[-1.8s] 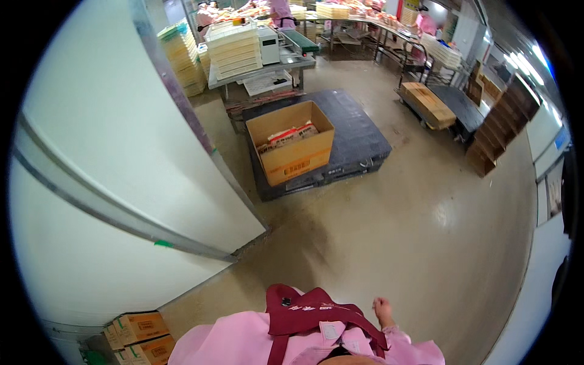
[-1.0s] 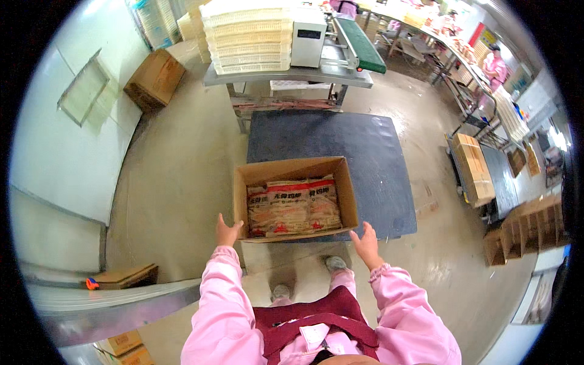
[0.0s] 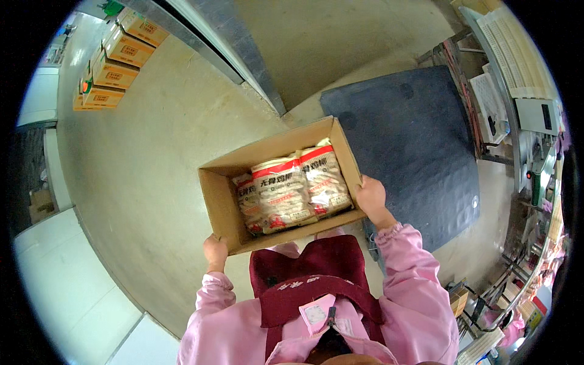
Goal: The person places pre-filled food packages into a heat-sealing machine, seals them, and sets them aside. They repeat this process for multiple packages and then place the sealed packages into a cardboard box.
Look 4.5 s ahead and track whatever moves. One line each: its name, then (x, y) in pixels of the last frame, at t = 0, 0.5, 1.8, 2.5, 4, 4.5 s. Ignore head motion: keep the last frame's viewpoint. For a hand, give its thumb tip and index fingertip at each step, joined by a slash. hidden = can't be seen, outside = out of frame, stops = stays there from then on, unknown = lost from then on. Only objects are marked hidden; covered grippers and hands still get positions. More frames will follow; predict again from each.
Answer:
open cardboard box with food packages: (284, 187) (283, 159) stops
left hand: (226, 234)/(220, 232) (253, 243)/(253, 238) (426, 268)/(421, 262) (476, 236)/(472, 232) (551, 160)/(550, 153) (557, 146)/(556, 140)
right hand: (359, 183)/(362, 179) (369, 255)/(370, 252) outside (523, 285)/(526, 281) (551, 116)/(553, 114) unknown

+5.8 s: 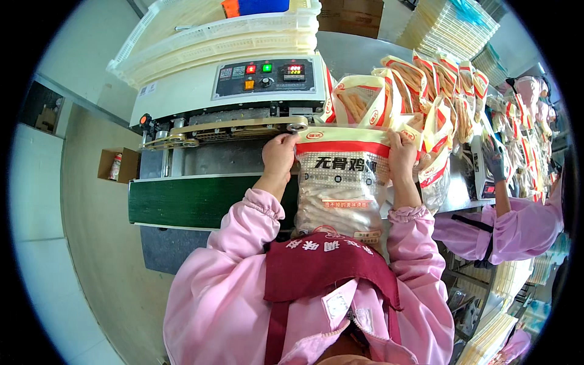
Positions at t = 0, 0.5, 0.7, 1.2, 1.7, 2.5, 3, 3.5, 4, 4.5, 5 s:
cream and red bag of chicken strips: (341, 187) (315, 185) (290, 187) (238, 181) (133, 191) (133, 191) (133, 191) hidden hidden hidden hidden
cream and red bag of chicken strips: (435, 178) (435, 178) (435, 178) (443, 175) (451, 180) (354, 192) (323, 190) (272, 185) (217, 180) (166, 183) (166, 183)
cream and red bag of chicken strips: hidden hidden hidden hidden hidden hidden (451, 162) (451, 162) (455, 151) (483, 169) (367, 183)
left hand: (296, 134)/(298, 139) (262, 137)/(259, 142) (227, 145)/(229, 145) (184, 151)/(185, 146) (362, 139)/(363, 111) (311, 137)/(311, 140) (274, 138)/(274, 139) (212, 150)/(211, 146) (176, 149)/(177, 145) (325, 134)/(324, 126) (318, 128)/(320, 130)
right hand: (393, 131)/(389, 136) (357, 126)/(357, 135) (356, 141)/(357, 140) (427, 171)/(433, 170) (503, 200)/(506, 184) (407, 141)/(406, 143) (367, 130)/(368, 135) (379, 147)/(385, 143) (444, 134)/(448, 137) (509, 192)/(509, 178) (427, 157)/(415, 144)

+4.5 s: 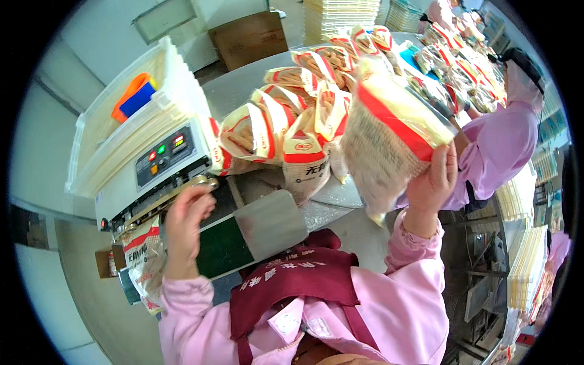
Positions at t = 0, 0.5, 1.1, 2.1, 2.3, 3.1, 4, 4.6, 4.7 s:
cream and red bag of chicken strips: (391, 141) (243, 231) (247, 234) (183, 242) (183, 242) (183, 242) (183, 242) hidden hidden
cream and red bag of chicken strips: (334, 119) (334, 119) (334, 119) (334, 119) (338, 115) (248, 227) (232, 249) (253, 228) (244, 232)
left hand: (206, 199)/(208, 190) (203, 195)/(208, 194) (211, 197)/(213, 199) (132, 249)/(133, 247) (122, 255)/(123, 251) (209, 206)/(209, 186) (193, 219)/(196, 209) (213, 195)/(217, 195) (205, 198)/(209, 197)
right hand: (442, 146)/(434, 129) (315, 166)/(302, 158) (285, 157)/(285, 160) (327, 143)/(335, 138) (330, 136)/(341, 128) (342, 179)/(338, 165) (321, 197)/(326, 186) (287, 152)/(291, 157) (278, 154)/(281, 160)

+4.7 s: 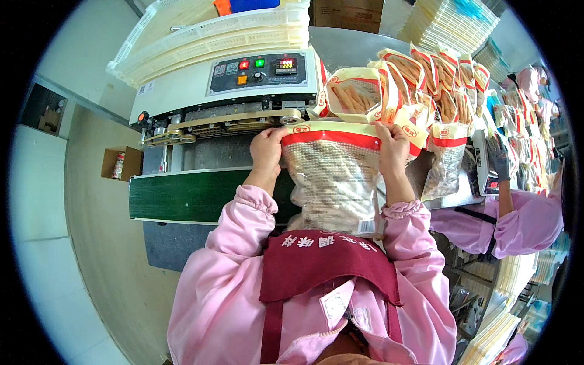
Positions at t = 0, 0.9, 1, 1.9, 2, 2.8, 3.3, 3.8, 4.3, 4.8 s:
cream and red bag of chicken strips: (334, 180) (283, 168) (283, 168) (283, 168) (283, 168) (283, 168) hidden hidden hidden hidden
cream and red bag of chicken strips: (445, 160) (445, 160) (445, 160) (485, 164) (486, 164) (346, 183) (328, 180) (297, 185) (239, 178) (185, 184)
cream and red bag of chicken strips: (413, 130) (413, 130) (413, 130) (413, 130) (413, 130) (413, 130) (413, 130) (413, 130) (430, 146) (440, 169)
left hand: (284, 128)/(285, 129) (204, 143)/(204, 141) (180, 153)/(179, 150) (263, 123)/(264, 117) (308, 117)/(310, 111) (303, 127)/(307, 131) (275, 128)/(276, 133) (232, 141)/(233, 139) (173, 155)/(175, 149) (349, 133)/(345, 93)
right hand: (379, 123)/(379, 129) (350, 136)/(351, 132) (384, 149)/(387, 145) (502, 186)/(503, 181) (516, 202)/(517, 191) (410, 130)/(405, 134) (375, 121)/(373, 127) (360, 130)/(366, 129) (443, 147)/(444, 146) (487, 179)/(492, 166)

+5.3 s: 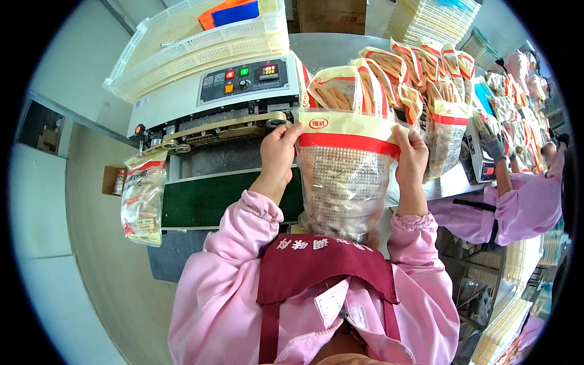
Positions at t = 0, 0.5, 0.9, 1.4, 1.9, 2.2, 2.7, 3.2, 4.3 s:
cream and red bag of chicken strips: (345, 178) (326, 184) (304, 185) (243, 189) (210, 185) (210, 174) (210, 174) (210, 174) hidden
cream and red bag of chicken strips: (448, 137) (448, 137) (448, 137) (448, 137) (471, 138) (487, 155) (356, 173) (341, 187) (236, 192)
left hand: (301, 127)/(303, 130) (275, 139)/(276, 139) (250, 143)/(252, 144) (159, 181)/(161, 178) (189, 158)/(191, 154) (324, 120)/(323, 110) (309, 122)/(313, 122) (290, 138)/(292, 141) (163, 181)/(164, 178)
right hand: (401, 129)/(395, 127) (368, 123)/(365, 130) (341, 122)/(340, 132) (428, 120)/(436, 122) (472, 140)/(471, 138) (511, 176)/(508, 163) (421, 135)/(412, 130) (390, 130)/(389, 135) (425, 142)/(424, 142)

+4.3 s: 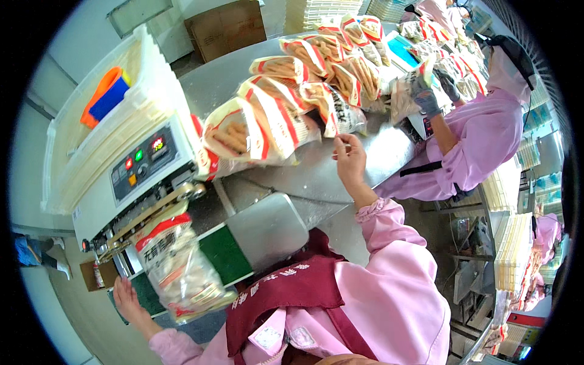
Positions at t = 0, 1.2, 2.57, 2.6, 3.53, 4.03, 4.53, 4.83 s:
cream and red bag of chicken strips: (407, 94) (390, 140) (253, 225) (252, 226) (178, 268) (144, 297) (118, 318) (118, 318)
cream and red bag of chicken strips: hidden hidden hidden hidden hidden hidden (400, 102) (286, 184)
left hand: (119, 283)/(119, 278) (175, 309)/(171, 302) (185, 211)/(189, 212) (183, 212)/(186, 213) (122, 306)/(121, 300) (147, 325)/(144, 319) (159, 290)/(163, 283) (176, 271)/(166, 242)
right hand: (336, 139)/(335, 139) (402, 115)/(400, 105) (265, 155)/(268, 154) (262, 156)/(265, 155) (357, 120)/(361, 115) (371, 101)/(373, 99) (437, 93)/(436, 82) (367, 127)/(363, 121)

